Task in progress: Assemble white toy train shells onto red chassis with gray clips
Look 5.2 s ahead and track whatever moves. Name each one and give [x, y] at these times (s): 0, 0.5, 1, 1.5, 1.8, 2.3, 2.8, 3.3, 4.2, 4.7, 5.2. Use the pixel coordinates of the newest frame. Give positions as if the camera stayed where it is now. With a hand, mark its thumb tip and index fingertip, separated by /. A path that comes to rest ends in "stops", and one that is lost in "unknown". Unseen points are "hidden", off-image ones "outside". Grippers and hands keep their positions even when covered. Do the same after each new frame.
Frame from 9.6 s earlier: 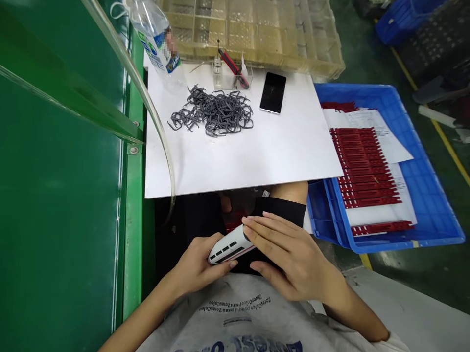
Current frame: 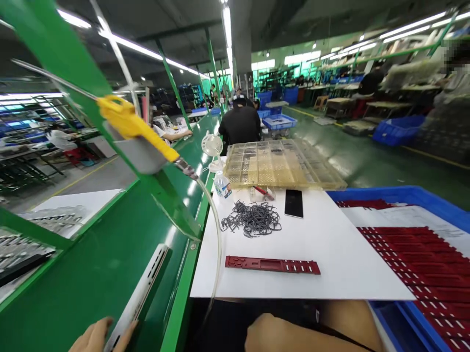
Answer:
white toy train shell: hidden [105, 332] outside outside outside outside outside outside outside outside outside
yellow air blow gun: [132, 123] [170, 128] [318, 315] outside outside outside outside outside [133, 90] [149, 123] hidden

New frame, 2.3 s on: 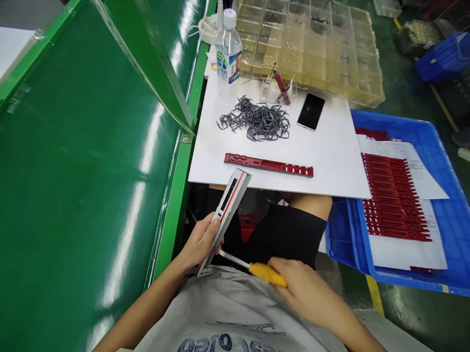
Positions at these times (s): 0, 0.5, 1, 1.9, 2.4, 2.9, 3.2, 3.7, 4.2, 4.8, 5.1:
white toy train shell: [225, 216] [231, 219] [226, 214] [240, 224] [249, 231] [293, 217] [301, 206] [302, 170] [281, 162] [283, 173] [283, 210]
yellow air blow gun: [267, 274] [281, 261] [271, 270] hidden hidden hidden hidden hidden hidden hidden hidden
right hand: [275, 276]/[275, 280] [281, 266]/[280, 271] [277, 265]/[279, 272] unknown

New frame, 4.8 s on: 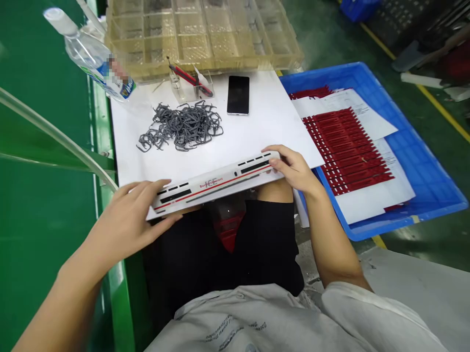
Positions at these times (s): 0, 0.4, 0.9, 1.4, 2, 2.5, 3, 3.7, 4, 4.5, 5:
white toy train shell: [213, 183] [224, 226] [208, 259] [200, 258] [184, 268] [152, 268] [172, 261] [167, 259] [171, 257] [181, 251] [170, 258]
gray U-shaped clip: hidden hidden hidden hidden hidden hidden hidden hidden [199, 166] [166, 212] hidden
left hand: [177, 206]/[172, 181] [174, 250]/[174, 228] [164, 282]/[168, 257] [150, 278]/[157, 254] [139, 319]/[152, 255] [175, 276]/[169, 266] [177, 268]/[187, 264] [171, 267]/[182, 260] [177, 261]/[184, 261] [186, 266]/[191, 260] [189, 279]/[192, 274]
right hand: [266, 160]/[260, 155] [289, 200]/[275, 189] [244, 262]/[244, 228] [236, 266]/[243, 236] [222, 275]/[228, 245] [191, 203]/[192, 202] [181, 145]/[180, 147] [174, 128]/[178, 131] [205, 171]/[205, 172] [173, 212]/[158, 207] [165, 257]/[152, 240]

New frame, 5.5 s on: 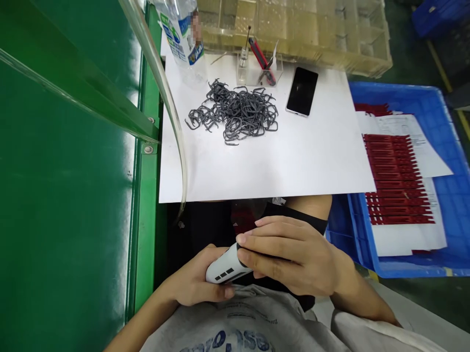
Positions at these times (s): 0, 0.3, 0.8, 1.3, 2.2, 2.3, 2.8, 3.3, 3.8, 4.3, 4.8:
white toy train shell: [228, 266] [237, 251] [241, 292] [75, 333] [183, 257] [188, 255] [197, 249] [224, 244] [223, 260] [244, 277] [269, 283]
gray U-shaped clip: hidden hidden hidden hidden [273, 123] [274, 137] [294, 155] hidden hidden hidden hidden
gray U-shaped clip: hidden hidden hidden hidden hidden [268, 142] [274, 151] stops
left hand: [236, 294]/[239, 278] [242, 265]/[235, 266] unknown
right hand: [255, 270]/[233, 263] [256, 255]/[247, 225] [304, 253]/[304, 213] [222, 215]/[222, 200] [274, 117]/[275, 125] [279, 134]/[281, 140] [300, 151]/[299, 152] [261, 219]/[244, 210] [248, 259]/[224, 245] [283, 282]/[266, 271] [309, 300]/[319, 279]

